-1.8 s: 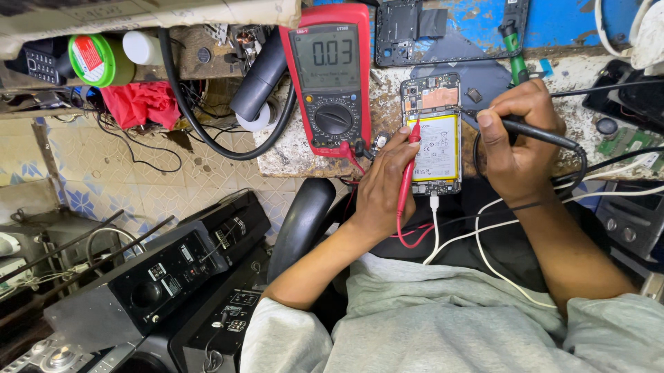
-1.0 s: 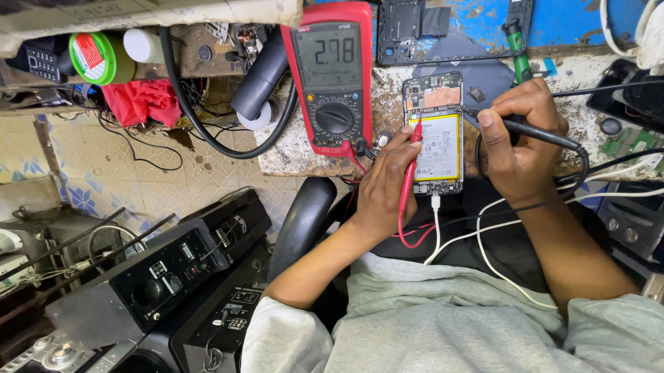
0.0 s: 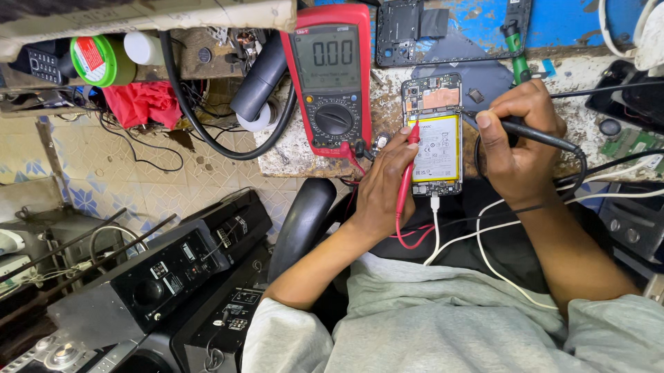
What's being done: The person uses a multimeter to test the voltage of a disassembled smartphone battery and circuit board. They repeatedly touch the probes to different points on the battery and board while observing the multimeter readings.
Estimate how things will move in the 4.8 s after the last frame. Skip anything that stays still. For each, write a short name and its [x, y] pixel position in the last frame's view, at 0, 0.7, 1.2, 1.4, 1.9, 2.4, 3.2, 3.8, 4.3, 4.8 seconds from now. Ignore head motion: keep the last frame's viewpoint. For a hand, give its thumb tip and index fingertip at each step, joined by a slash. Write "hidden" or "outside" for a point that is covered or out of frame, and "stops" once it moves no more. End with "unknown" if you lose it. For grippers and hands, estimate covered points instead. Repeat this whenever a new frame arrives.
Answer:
red multimeter probe: [408, 166] [408, 168] [408, 168] [408, 168] [408, 168] [408, 167] [409, 167] [409, 167] [409, 167] [424, 167]
left hand: [397, 174]/[414, 148] [397, 173]/[415, 147] [393, 175]/[414, 147] [396, 173]/[414, 146] [397, 173]/[415, 148] [396, 173]/[414, 148] [396, 173]/[415, 148] [395, 175]/[415, 149] [397, 175]/[415, 149] [415, 166]/[431, 148]

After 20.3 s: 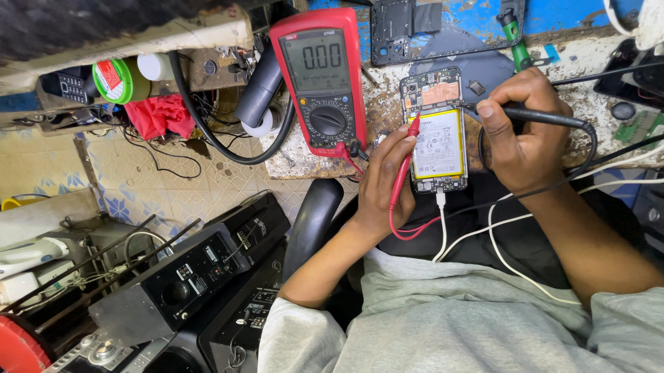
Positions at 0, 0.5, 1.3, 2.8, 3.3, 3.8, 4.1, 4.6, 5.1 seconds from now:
red multimeter probe: [406, 161] [406, 161] [406, 161] [405, 161] [405, 160] [405, 160] [406, 178] [482, 282] [483, 275]
black multimeter probe: [525, 115] [524, 115] [525, 114] [526, 116] [525, 115] [538, 120] [536, 148] [529, 255] hidden
left hand: [402, 165]/[410, 140] [401, 166]/[410, 140] [401, 166]/[409, 140] [398, 167]/[409, 140] [400, 166]/[408, 141] [399, 166]/[410, 140] [407, 177]/[415, 155] [476, 278]/[492, 272] [419, 243]/[452, 239]
right hand: [487, 101]/[495, 103] [485, 102]/[493, 104] [487, 100]/[495, 102] [488, 100]/[496, 103] [487, 100]/[497, 103] [500, 105]/[512, 103] [512, 141]/[520, 124] [534, 262]/[506, 237] [462, 200]/[463, 178]

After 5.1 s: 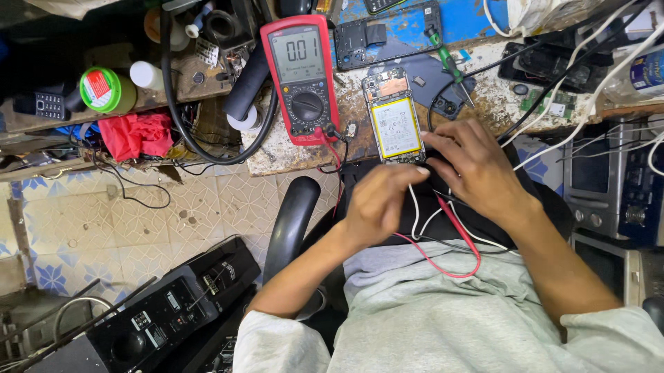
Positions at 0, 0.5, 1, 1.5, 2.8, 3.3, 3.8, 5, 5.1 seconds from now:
opened smartphone: [394, 116] [394, 116] [398, 128] [398, 125] [418, 153] [417, 167] [412, 168] stops
white charging cable: [412, 191] [404, 178] [427, 179] [426, 179] [416, 226] stops
left hand: [399, 185]/[425, 176] [391, 155]/[391, 155] [396, 160]/[399, 143] [398, 161]/[397, 141] [382, 150]/[388, 136] [394, 157]/[395, 131] [390, 157]/[385, 151] [384, 156]/[368, 123] [387, 153]/[369, 115]
right hand: [427, 161]/[425, 139] [396, 188]/[411, 189] [419, 180]/[431, 175] [417, 176]/[435, 186] [447, 187]/[440, 176] [453, 207]/[450, 194] [449, 207]/[446, 196] [439, 211]/[435, 196] [435, 215]/[431, 199]

